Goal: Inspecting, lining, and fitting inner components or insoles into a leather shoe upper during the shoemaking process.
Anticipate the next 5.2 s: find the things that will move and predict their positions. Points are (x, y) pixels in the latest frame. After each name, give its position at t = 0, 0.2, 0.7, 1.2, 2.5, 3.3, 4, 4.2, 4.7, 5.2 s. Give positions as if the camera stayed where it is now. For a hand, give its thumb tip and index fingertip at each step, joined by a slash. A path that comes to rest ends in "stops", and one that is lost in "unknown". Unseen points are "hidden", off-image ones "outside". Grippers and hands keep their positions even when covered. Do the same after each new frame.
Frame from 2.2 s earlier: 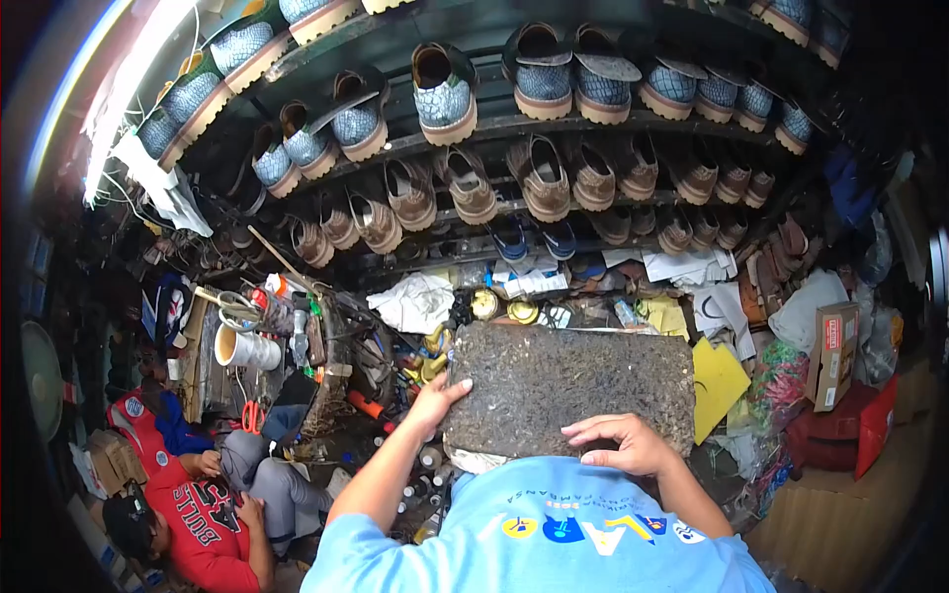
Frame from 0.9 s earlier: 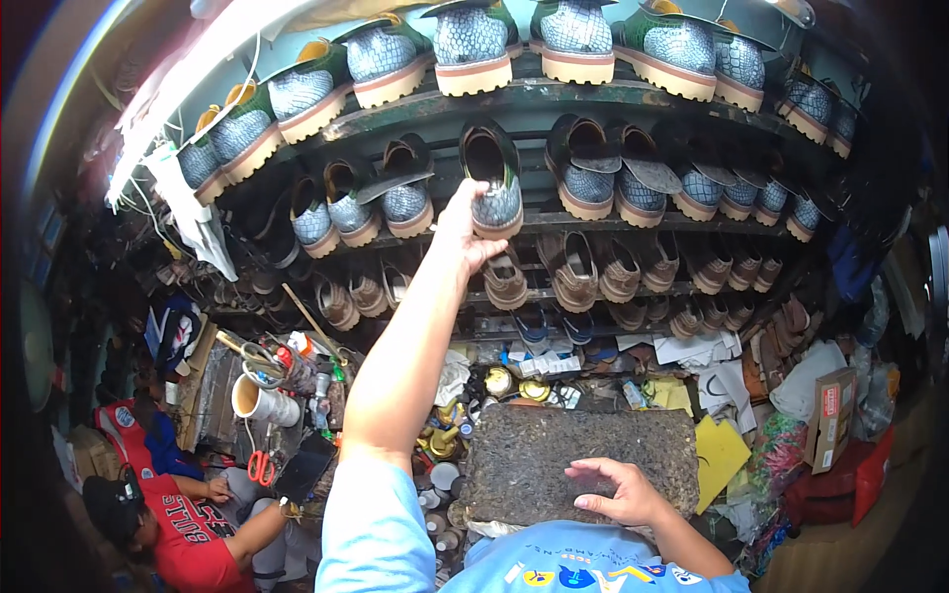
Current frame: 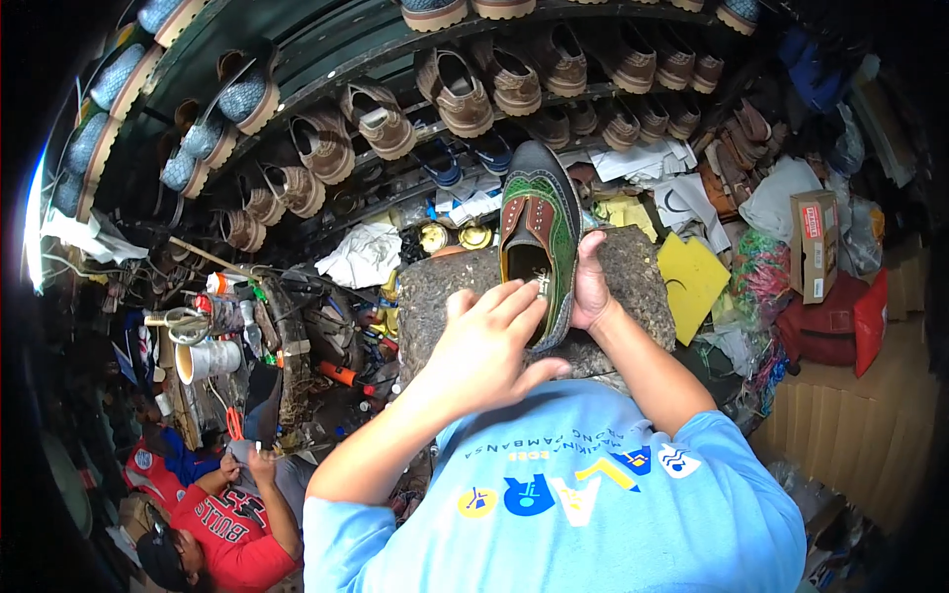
green, brown and black leather brogue shoe: (537, 240) (531, 254) (537, 260) (534, 257) (519, 261) (512, 278) (546, 274) stops
black insole liner: (227, 89) (227, 89) (227, 89) (227, 89) (227, 89) (227, 89) (227, 89) (227, 89) (227, 89) (583, 254)
left hand: (559, 368)/(542, 298) (571, 378)/(545, 313) (570, 388)/(543, 318) (557, 391)/(536, 316) (510, 317)/(508, 306) (510, 327)/(516, 312) (437, 310)/(432, 305) (503, 287)/(483, 237) (190, 134)/(237, 128) (552, 313)/(543, 283)
right hand: (611, 231)/(518, 223) (597, 245)/(508, 244) (599, 239)/(514, 240) (594, 234)/(511, 241) (560, 250)/(501, 265) (543, 276)/(502, 279) (580, 261)/(589, 265) (611, 232)/(601, 210) (600, 357)/(611, 302) (697, 275)/(587, 218)

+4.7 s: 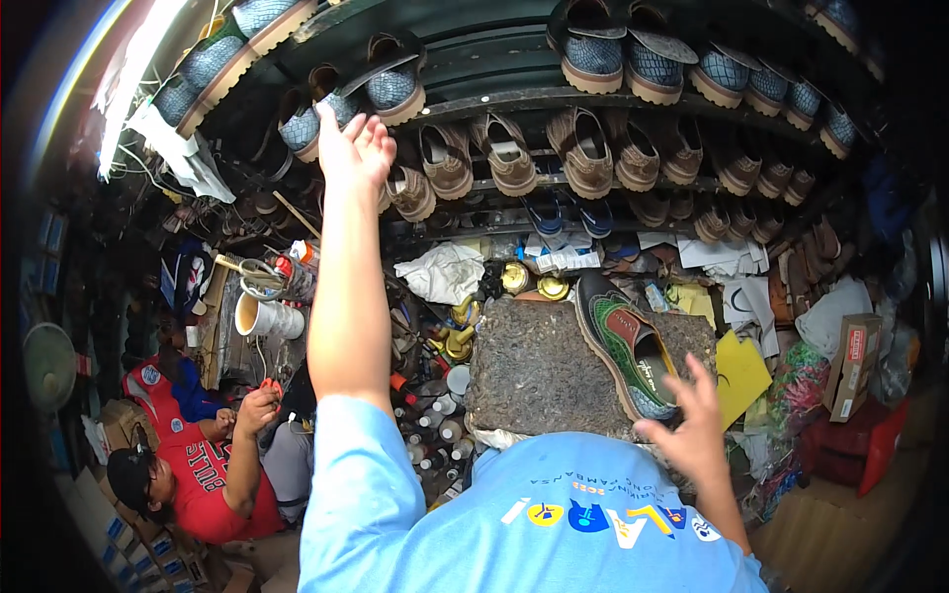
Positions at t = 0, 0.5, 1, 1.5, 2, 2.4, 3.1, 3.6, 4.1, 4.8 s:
green, brown and black leather brogue shoe: (626, 344) (626, 344) (626, 344) (607, 357) (614, 355) (629, 373) (629, 368) (611, 361) (614, 363) (622, 365)
black insole liner: (374, 73) (670, 338) (629, 380) (394, 263) (669, 397) (653, 387) (646, 384) (653, 392) stops
left hand: (325, 102)/(369, 115) (635, 382)/(636, 355) (580, 389)/(618, 367) (390, 280)/(400, 248) (629, 409)/(657, 395) (616, 381)/(640, 377) (611, 377)/(624, 380) (628, 398)/(626, 400) (637, 399)/(632, 401) (635, 394)/(628, 392)
right hand: (650, 429)/(673, 384) (758, 377)/(680, 307) (703, 353)/(631, 339) (656, 426)/(668, 405) (687, 434)/(724, 387) (669, 422)/(686, 404) (654, 406)/(673, 398) (652, 421)/(680, 386) (655, 418)/(679, 381) (655, 410)/(679, 377)

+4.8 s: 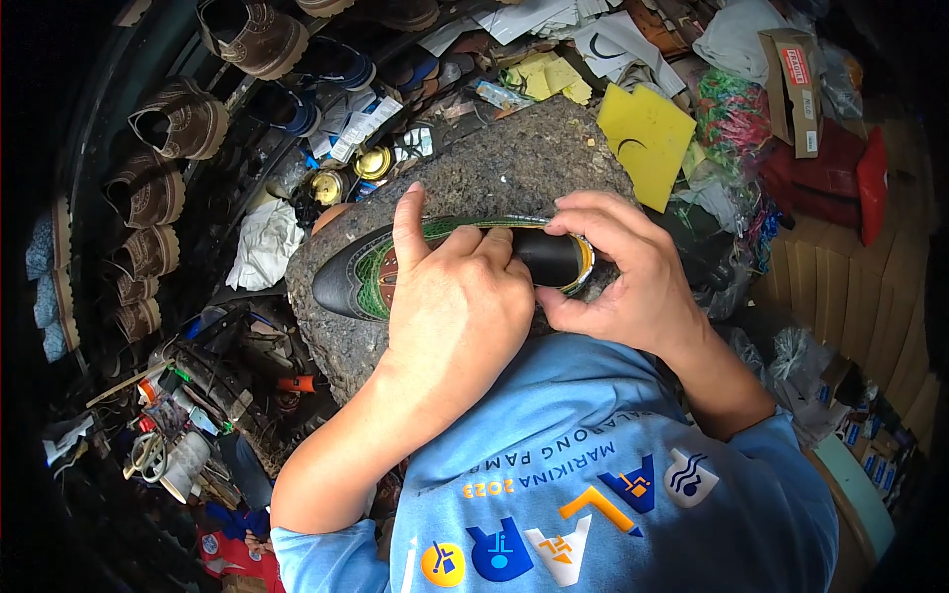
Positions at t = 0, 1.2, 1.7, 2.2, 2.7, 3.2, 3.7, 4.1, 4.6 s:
green, brown and black leather brogue shoe: (452, 267) (443, 267) (441, 267) (443, 269) (481, 197) (483, 186) (486, 171) (487, 182) (468, 194)
black insole liner: (540, 258) (503, 255) (503, 254) (500, 264) (515, 312) (485, 273) (492, 230) (492, 247) (469, 272)
left hand: (505, 284)/(496, 283) (501, 293)/(490, 295) (476, 297)/(469, 291) (502, 328)/(518, 292) (465, 365)/(487, 351) (497, 367)/(494, 321) (533, 363)/(497, 281) (531, 355)/(495, 251) (440, 383)/(445, 318)
right hand: (550, 291)/(559, 226) (568, 271)/(556, 255) (559, 272)/(553, 269) (579, 267)/(574, 254) (609, 114)/(454, 126) (575, 100)/(460, 120) (568, 91)/(456, 120) (567, 96)/(450, 121) (548, 108)/(452, 120)

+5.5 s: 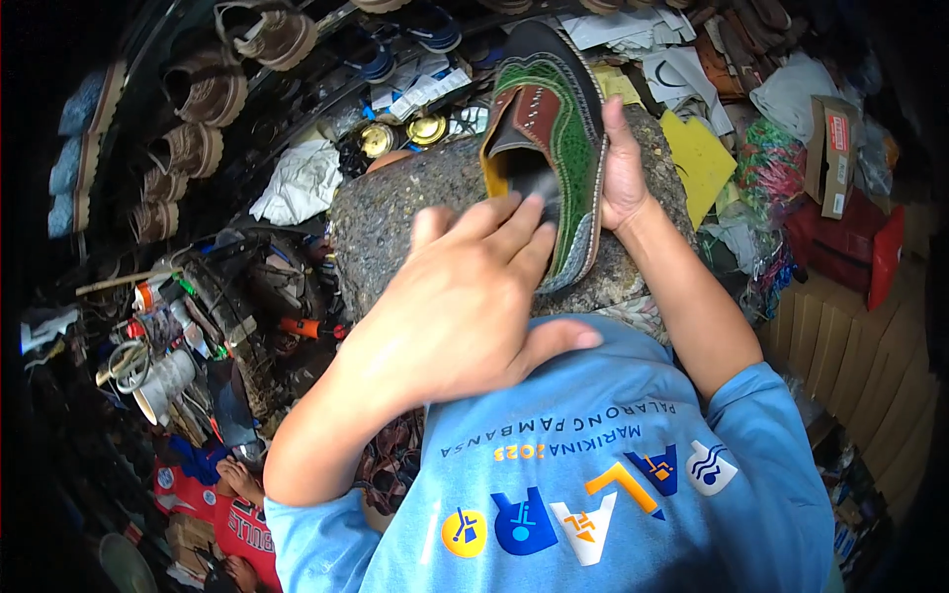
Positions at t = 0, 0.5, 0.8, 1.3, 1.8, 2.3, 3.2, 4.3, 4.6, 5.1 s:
green, brown and black leather brogue shoe: (546, 153) (540, 142) (540, 146) (561, 136) (572, 147) (564, 139) (520, 138) (510, 158) (527, 152) (524, 149)
black insole liner: (529, 181) (517, 152) (517, 154) (559, 175) (576, 192) (580, 185) (506, 165) (548, 202) (554, 192) (542, 188)
left hand: (566, 325)/(544, 232) (616, 286)/(548, 179) (618, 290)/(554, 176) (596, 312)/(565, 220) (564, 292)/(559, 213) (554, 286)/(563, 212) (605, 273)/(544, 172) (584, 300)/(592, 259) (586, 296)/(587, 281) (571, 291)/(574, 278)
right hand: (617, 92)/(528, 98) (598, 82)/(507, 103) (597, 83)/(509, 106) (631, 89)/(530, 97) (644, 99)/(537, 110) (640, 84)/(536, 108) (579, 76)/(489, 96) (607, 214)/(562, 191) (603, 239)/(589, 214) (604, 225)/(576, 208)

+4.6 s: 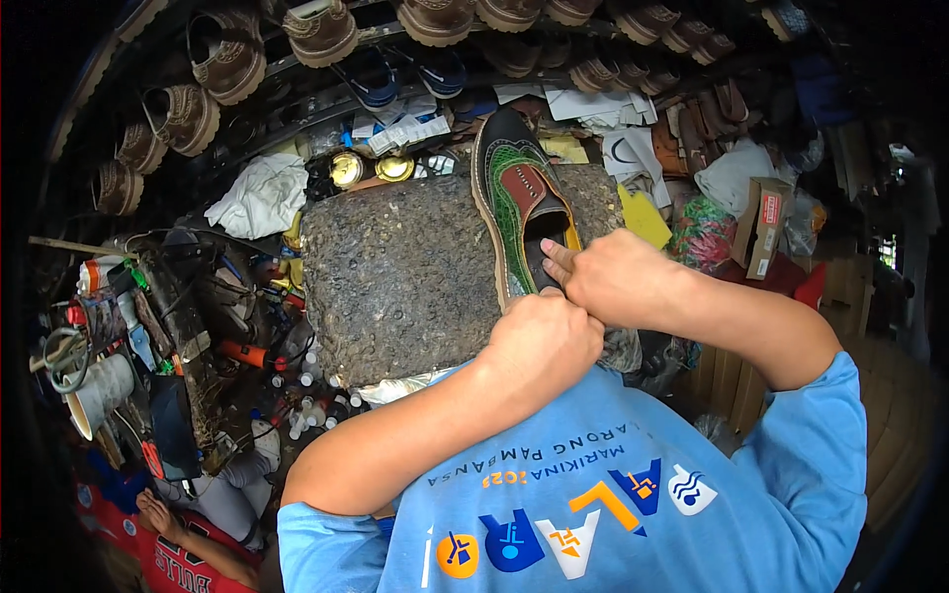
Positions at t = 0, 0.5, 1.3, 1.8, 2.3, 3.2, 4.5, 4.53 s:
green, brown and black leather brogue shoe: (525, 211) (525, 208) (540, 177) (505, 184) (507, 180) (513, 182) (482, 189) (484, 194)
black insole liner: (543, 249) (535, 245) (519, 218) hidden hidden hidden hidden hidden
left hand: (566, 340)/(565, 328) (556, 335)/(557, 325) (586, 350)/(544, 234) (530, 313)/(494, 228) (550, 305)/(506, 247) (568, 276)/(472, 232) (496, 210)/(497, 189) (498, 199)/(504, 174)
right hand: (580, 293)/(566, 272) (582, 282)/(558, 265) (616, 169)/(530, 153) (550, 153)/(475, 143) (551, 159)/(482, 153) (562, 164)/(478, 155) (531, 175)/(468, 171) (524, 176)/(465, 173)

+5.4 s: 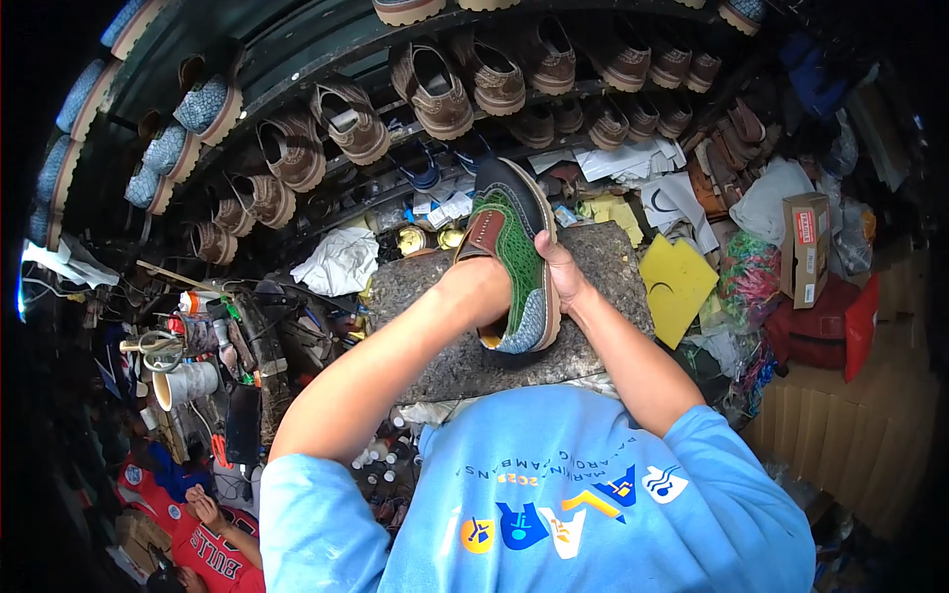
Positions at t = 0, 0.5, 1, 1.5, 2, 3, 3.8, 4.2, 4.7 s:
green, brown and black leather brogue shoe: (510, 252) (524, 245) (543, 254) (547, 248) (531, 256) (514, 262) (508, 282) stops
black insole liner: hidden (523, 289) (556, 313) (563, 302) (542, 302) (512, 311) (532, 318) (524, 287) (519, 282)
left hand: (499, 309)/(503, 298) (529, 352)/(528, 313) (514, 375)/(510, 306) (546, 368)/(552, 311) (515, 371)/(540, 332) (504, 382)/(519, 333) (548, 386)/(561, 328) (503, 334)/(500, 332) (501, 321)/(496, 317)
right hand: (542, 229)/(494, 234) (582, 203)/(506, 213) (606, 216)/(521, 222) (615, 213)/(515, 228) (591, 213)/(509, 224) (568, 218)/(511, 214) (597, 260)/(600, 231) (565, 339)/(553, 319) (564, 342)/(545, 314)

